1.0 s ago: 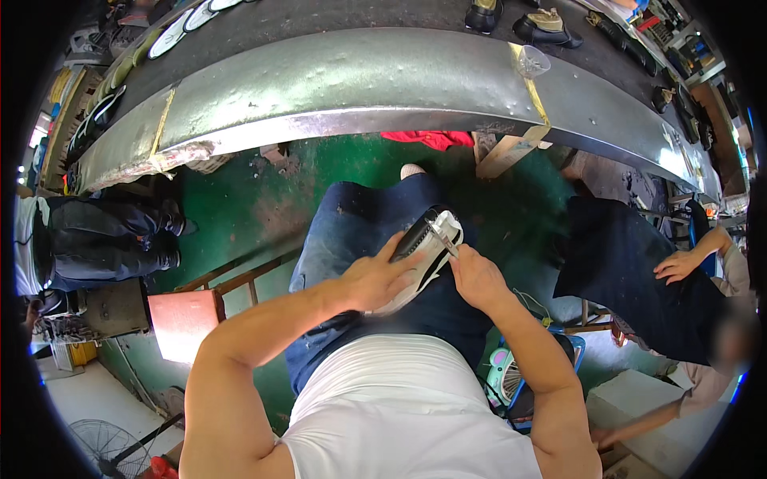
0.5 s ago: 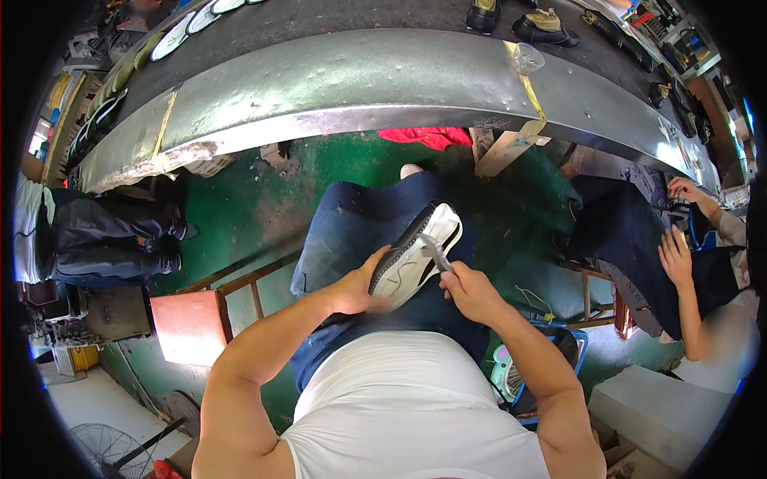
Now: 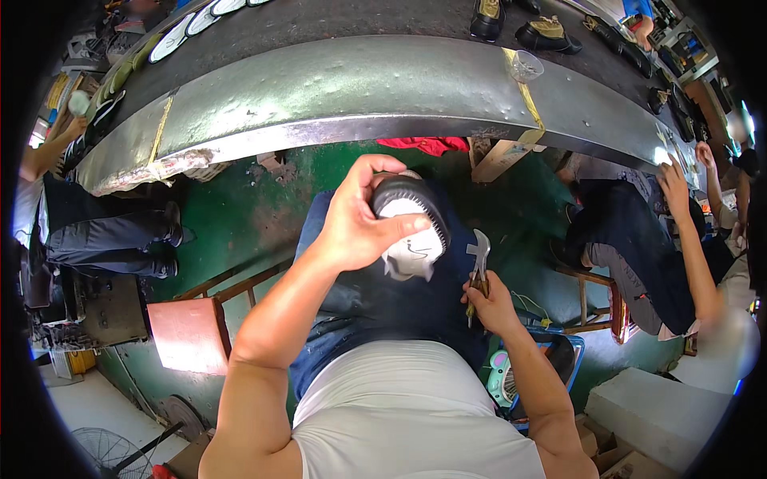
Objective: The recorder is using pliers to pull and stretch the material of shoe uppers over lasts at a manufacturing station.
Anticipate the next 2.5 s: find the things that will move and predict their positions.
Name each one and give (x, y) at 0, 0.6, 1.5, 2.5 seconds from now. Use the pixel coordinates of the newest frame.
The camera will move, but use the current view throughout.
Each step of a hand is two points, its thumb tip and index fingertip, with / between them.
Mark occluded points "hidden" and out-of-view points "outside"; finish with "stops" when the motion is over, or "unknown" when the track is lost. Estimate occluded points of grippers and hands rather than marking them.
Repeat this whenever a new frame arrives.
black shoe upper on a last with white insole: (410, 225) (408, 257) stops
metal lasting pliers: (479, 271) (440, 277) (431, 261) (421, 267)
left hand: (426, 220)/(403, 165) (393, 252)/(387, 246) (392, 249)/(383, 259) (401, 238)/(398, 229)
right hand: (468, 292)/(470, 279) (446, 304)/(443, 297) (439, 286)/(441, 282) (420, 284)/(421, 285)

